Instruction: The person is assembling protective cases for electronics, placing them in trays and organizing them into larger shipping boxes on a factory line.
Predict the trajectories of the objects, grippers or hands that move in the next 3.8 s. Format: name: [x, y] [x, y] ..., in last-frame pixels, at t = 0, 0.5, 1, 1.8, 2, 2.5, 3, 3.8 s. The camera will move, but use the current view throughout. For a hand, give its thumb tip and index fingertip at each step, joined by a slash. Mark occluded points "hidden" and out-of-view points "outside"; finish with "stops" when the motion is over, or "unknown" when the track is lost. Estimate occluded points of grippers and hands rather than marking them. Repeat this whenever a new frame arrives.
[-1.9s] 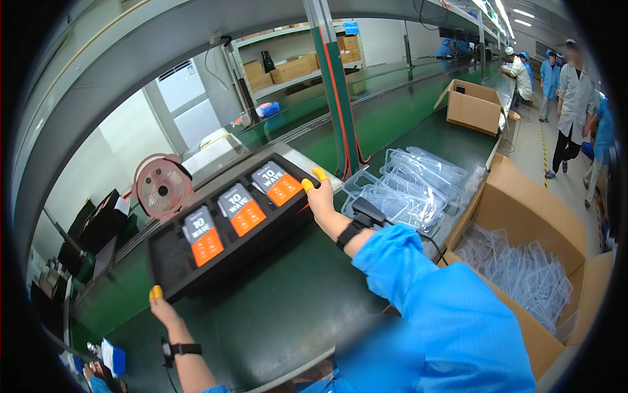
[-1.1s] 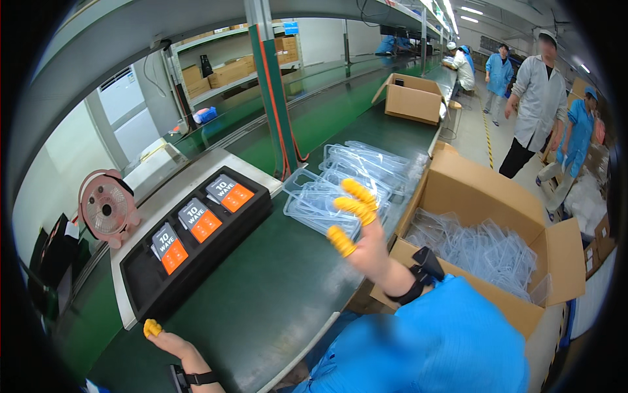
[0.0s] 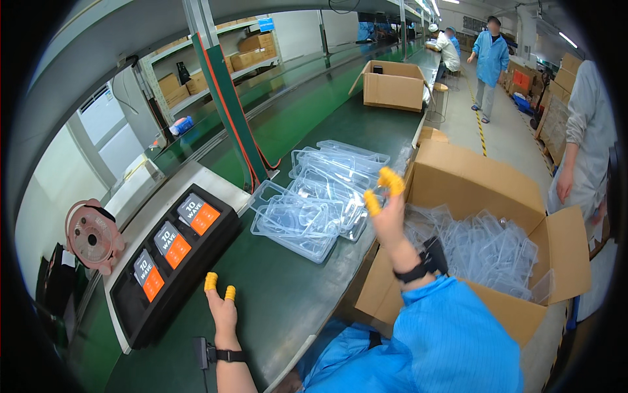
left hand: [230, 286]/[214, 273] [250, 294]/[240, 281] [246, 294]/[238, 284] [237, 302]/[232, 291] [239, 294]/[234, 283] [238, 290]/[233, 279] [238, 288]/[233, 279] [222, 291]/[218, 287]
right hand: [365, 193]/[382, 173] [378, 154]/[393, 159] [381, 157]/[377, 157] [359, 177]/[378, 162] [327, 231]/[326, 213] [316, 278]/[309, 269] [313, 292]/[308, 284] [314, 286]/[315, 281]

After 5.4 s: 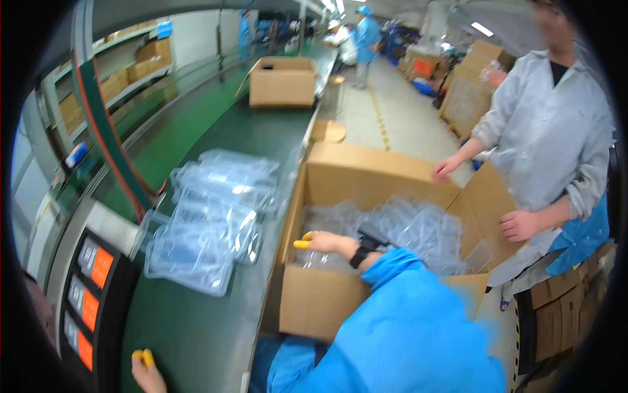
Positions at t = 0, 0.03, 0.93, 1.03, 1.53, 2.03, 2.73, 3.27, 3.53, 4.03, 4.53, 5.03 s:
bunch of clear phone cases: hidden hidden hidden hidden hidden hidden hidden [334, 239] [333, 235] [318, 249] [333, 175] [236, 164]
left hand: [142, 348]/[144, 353] [145, 350]/[144, 353] [139, 371]/[143, 377] [139, 373]/[144, 379] [138, 378]/[145, 385] [136, 355]/[143, 360] [136, 368]/[139, 365] [136, 379]/[142, 382] [139, 380]/[145, 382] [139, 349]/[143, 349] [137, 329]/[142, 330] [153, 345]/[162, 337]
right hand: [303, 243]/[307, 239] [307, 237]/[312, 229] [330, 222]/[333, 203] [330, 224]/[334, 206] [330, 228]/[335, 213] [330, 251]/[331, 237] [333, 230]/[334, 219] [333, 240]/[338, 229] [333, 241]/[340, 232] [324, 252]/[332, 245] [334, 179]/[340, 162] [242, 194]/[262, 123]

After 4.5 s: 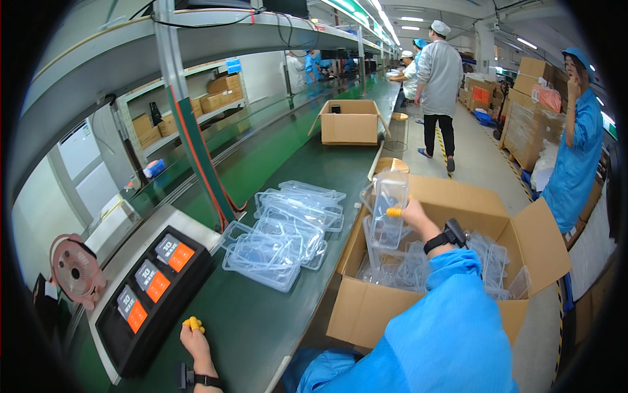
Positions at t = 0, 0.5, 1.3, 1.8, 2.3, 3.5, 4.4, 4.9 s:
bunch of clear phone cases: [387, 208] [309, 189] [230, 353] [223, 344] [227, 339] [191, 332] [197, 337] [195, 342]
single clear phone case: hidden hidden [222, 301] [203, 287] [200, 255] hidden hidden hidden
left hand: [192, 317]/[197, 319] [206, 329]/[216, 324] [211, 341]/[203, 323] [210, 340]/[186, 319] [206, 338]/[194, 321] [181, 345]/[161, 326] [206, 360]/[184, 334] [201, 363]/[158, 333]
right hand: [387, 212]/[393, 197] [312, 207]/[326, 164] [234, 342]/[222, 343] [224, 296]/[219, 295] [199, 256]/[206, 256] [213, 318]/[217, 285] [217, 349]/[199, 323] [220, 351]/[197, 318]

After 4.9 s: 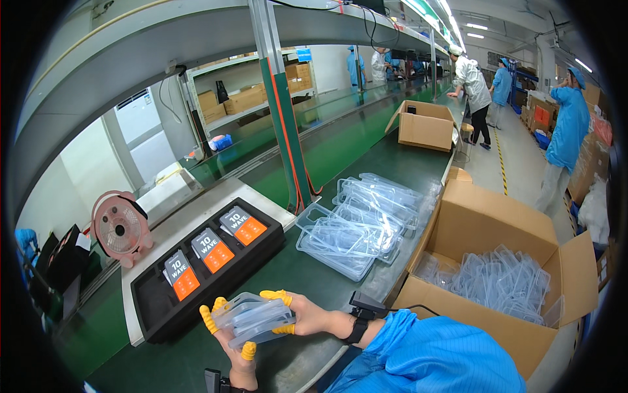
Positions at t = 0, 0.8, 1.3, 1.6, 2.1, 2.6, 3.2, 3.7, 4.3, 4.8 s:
bunch of clear phone cases: [253, 318] [254, 319] [253, 319] [255, 318] [255, 313] [262, 306] [266, 307] [277, 305] [280, 307] [282, 311]
left hand: [257, 341]/[211, 303] [272, 333]/[251, 302] [272, 337]/[247, 300] [266, 336]/[231, 301] [266, 334]/[249, 306] [283, 335]/[255, 301] [276, 331]/[249, 301] [241, 316]/[247, 312] [232, 313]/[234, 309] [231, 313]/[230, 312]
right hand: [275, 330]/[260, 294] [272, 327]/[263, 289] [272, 331]/[265, 289] [274, 330]/[266, 292] [276, 328]/[270, 283] [284, 306]/[278, 273] [276, 317]/[278, 280] [280, 309]/[282, 278] [280, 309]/[282, 277] [286, 308]/[277, 278]

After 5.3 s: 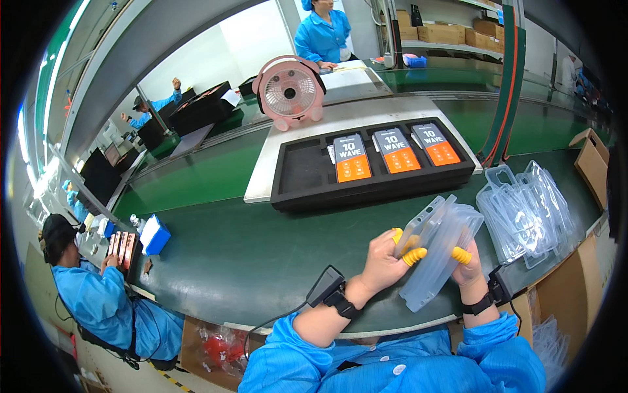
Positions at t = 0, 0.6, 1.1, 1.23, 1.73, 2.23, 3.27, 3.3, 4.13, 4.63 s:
bunch of clear phone cases: [442, 255] [466, 269] [479, 235] [469, 237] [442, 239] [442, 235] [540, 199] [544, 198] [537, 208] [537, 208]
pair of clear phone cases: [420, 234] [396, 243] [407, 228] [407, 234] [399, 263] [397, 255] [397, 257] [400, 254] [395, 253] [394, 252]
left hand: [424, 250]/[417, 243] [382, 220]/[399, 229] [389, 220]/[403, 223] [396, 228]/[405, 227] [401, 239]/[410, 240] [392, 233]/[401, 236] [390, 234]/[400, 240] [390, 233]/[400, 239] [389, 229]/[396, 238] [385, 225]/[391, 238]
right hand: [455, 250]/[447, 216] [477, 248]/[456, 222] [491, 228]/[472, 198] [481, 227]/[463, 203] [442, 224]/[446, 209] [444, 217]/[445, 203] [534, 185]/[532, 173] [535, 184]/[532, 172] [490, 224]/[500, 199] [492, 226]/[492, 209]

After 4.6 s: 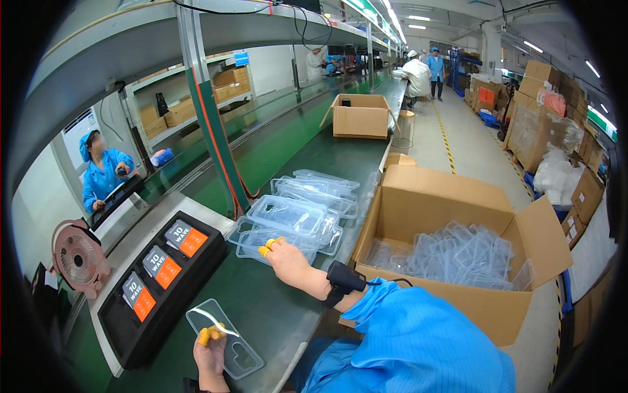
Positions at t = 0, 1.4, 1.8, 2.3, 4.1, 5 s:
pair of clear phone cases: [225, 339] [227, 348] [238, 352] [231, 349] [241, 348] [241, 348]
left hand: [200, 327]/[212, 332] [206, 333]/[202, 320] [219, 334]/[212, 319] [202, 338]/[188, 324] unknown
right hand: [275, 258]/[263, 247] [244, 341]/[235, 335] [250, 331]/[234, 320] [244, 341]/[231, 325] [253, 347]/[244, 339] [254, 348]/[246, 340]

